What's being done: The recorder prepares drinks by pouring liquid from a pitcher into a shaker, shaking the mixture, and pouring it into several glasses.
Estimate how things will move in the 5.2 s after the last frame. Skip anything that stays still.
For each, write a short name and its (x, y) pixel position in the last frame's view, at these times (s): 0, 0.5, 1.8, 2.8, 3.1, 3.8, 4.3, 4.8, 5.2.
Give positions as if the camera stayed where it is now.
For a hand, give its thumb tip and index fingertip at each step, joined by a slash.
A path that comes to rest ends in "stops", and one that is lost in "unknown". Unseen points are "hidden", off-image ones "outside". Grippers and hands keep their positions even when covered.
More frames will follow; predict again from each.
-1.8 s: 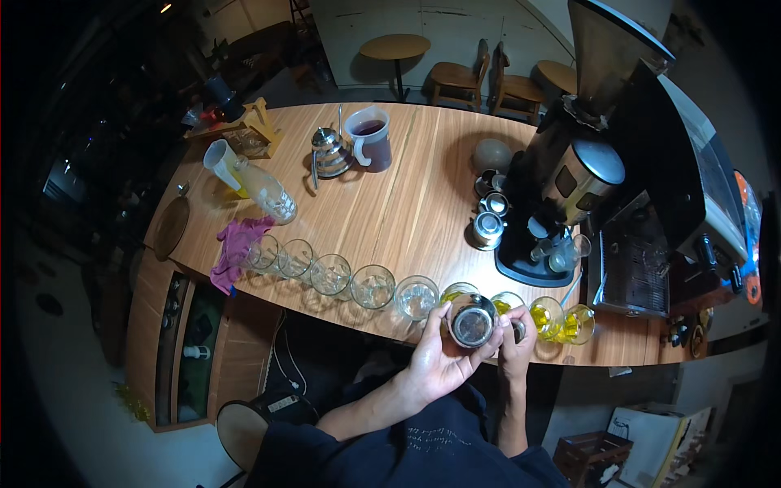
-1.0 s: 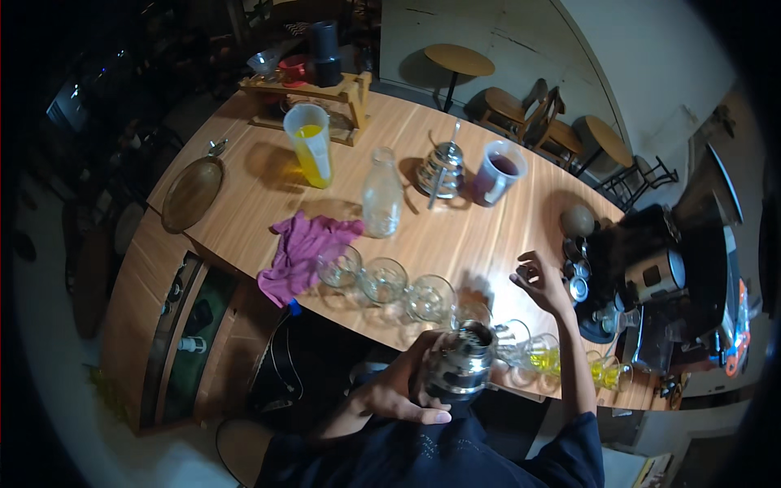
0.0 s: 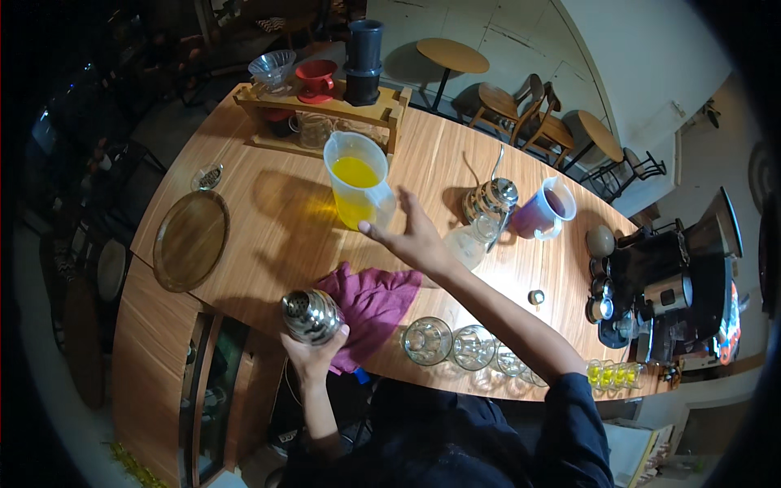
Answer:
steel cocktail shaker: (312, 317) (297, 352) (481, 439) (587, 423) (580, 417) (576, 423) (573, 427) stops
plastic pitcher of yellow liquid: (359, 182) (361, 179) (591, 421) (633, 427) (631, 428) (627, 438) (624, 445) stops
left hand: (343, 330)/(295, 301) (328, 361)/(276, 338) (499, 450)/(493, 412) (579, 424)/(607, 400) (573, 425)/(597, 394) (569, 426)/(594, 397) unknown
right hand: (362, 228)/(406, 187) (364, 186)/(372, 190) (621, 464)/(645, 400) (653, 457)/(666, 420) (647, 459)/(669, 419) (637, 476)/(672, 433) (627, 487)/(670, 440) stops

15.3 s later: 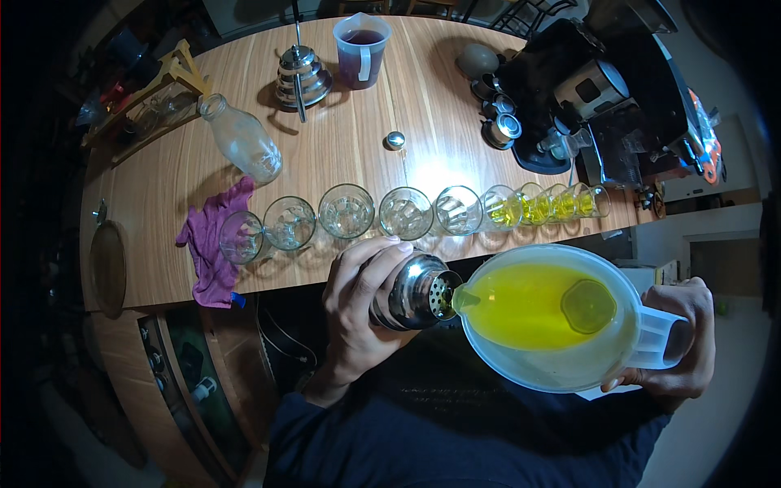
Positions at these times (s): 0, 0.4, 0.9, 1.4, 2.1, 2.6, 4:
left hand: (430, 305)/(406, 246) (431, 307)/(406, 248) (430, 309)/(409, 251) (431, 312)/(410, 256) stops
right hand: (608, 397)/(647, 303) (611, 405)/(647, 303) (608, 411)/(636, 315) (609, 416)/(631, 318) (601, 414)/(645, 314) (598, 422)/(631, 325) (606, 415)/(625, 324)

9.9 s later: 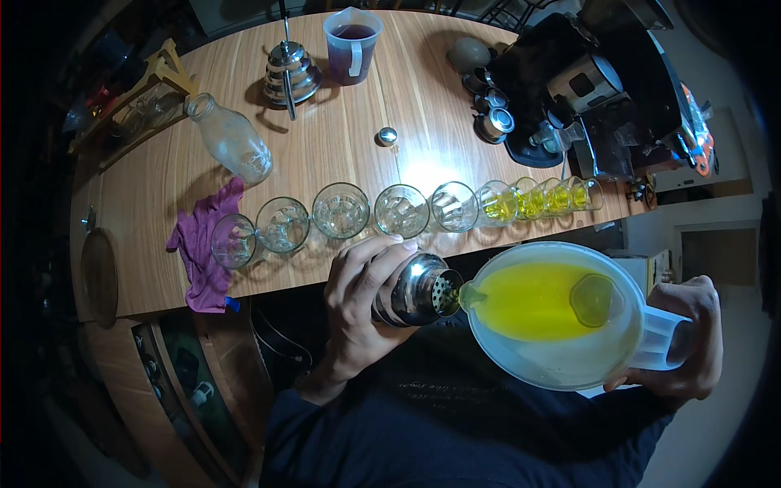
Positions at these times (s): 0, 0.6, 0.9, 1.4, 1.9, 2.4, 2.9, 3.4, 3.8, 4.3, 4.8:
steel cocktail shaker: (417, 290) (418, 295) (418, 298) (421, 304) (423, 308) (422, 309) (423, 308) (423, 309) (423, 310) (424, 311) hidden
left hand: (424, 305)/(411, 247) (425, 309)/(412, 252) (428, 311)/(412, 255) (430, 318)/(414, 263) (428, 323)/(416, 268) stops

